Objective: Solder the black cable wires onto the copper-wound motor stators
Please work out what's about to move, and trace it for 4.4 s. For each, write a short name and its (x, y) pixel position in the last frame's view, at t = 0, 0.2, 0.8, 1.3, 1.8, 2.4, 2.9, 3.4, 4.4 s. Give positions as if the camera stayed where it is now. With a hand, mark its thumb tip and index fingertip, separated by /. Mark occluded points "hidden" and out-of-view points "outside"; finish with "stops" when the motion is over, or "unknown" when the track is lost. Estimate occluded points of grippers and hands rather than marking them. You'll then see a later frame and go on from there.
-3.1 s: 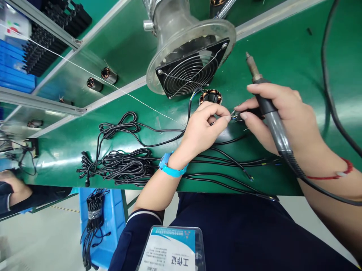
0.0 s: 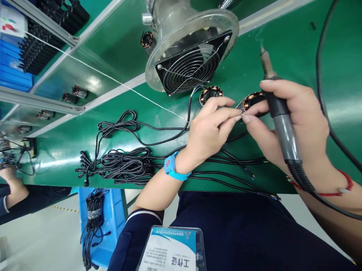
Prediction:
soldering iron: (281, 117) (280, 115) (276, 124) (317, 127) (307, 156) (306, 140) (280, 113) (271, 117) (274, 125)
copper-wound motor stator: (255, 103) (254, 104) (249, 105) (257, 105) (257, 105) (257, 105) (253, 104) (254, 115) (256, 122)
thin silver solder wire: (139, 93) (139, 90) (138, 95) (140, 101) (145, 104) (144, 103) (140, 101) (131, 105) (123, 114)
left hand: (238, 115)/(240, 115) (235, 116)/(240, 116) (228, 116)/(233, 120) (227, 118)/(232, 123) (227, 117)/(230, 124) (228, 117)/(230, 123) (229, 118)/(230, 123) (228, 115)/(223, 124) (232, 119)/(234, 125)
right hand: (244, 116)/(259, 83) (246, 113)/(258, 81) (249, 123)/(245, 99) (273, 125)/(293, 91) (284, 158)/(279, 144) (269, 142)/(280, 113) (252, 115)/(247, 90) (240, 122)/(240, 96) (244, 120)/(241, 105)

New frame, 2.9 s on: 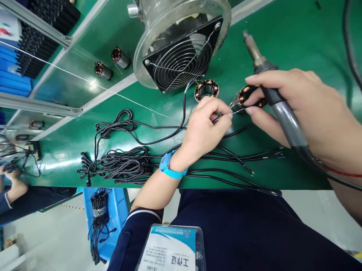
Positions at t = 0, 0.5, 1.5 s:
soldering iron: (278, 105) (269, 110) (271, 119)
copper-wound motor stator: (249, 97) (251, 109) (253, 116)
thin silver solder wire: (130, 100) (121, 105) (113, 115)
left hand: (225, 113)/(227, 119) (223, 110)/(219, 120) (229, 114)/(230, 121)
right hand: (248, 109)/(243, 83) (236, 117)/(236, 89) (240, 115)/(235, 99)

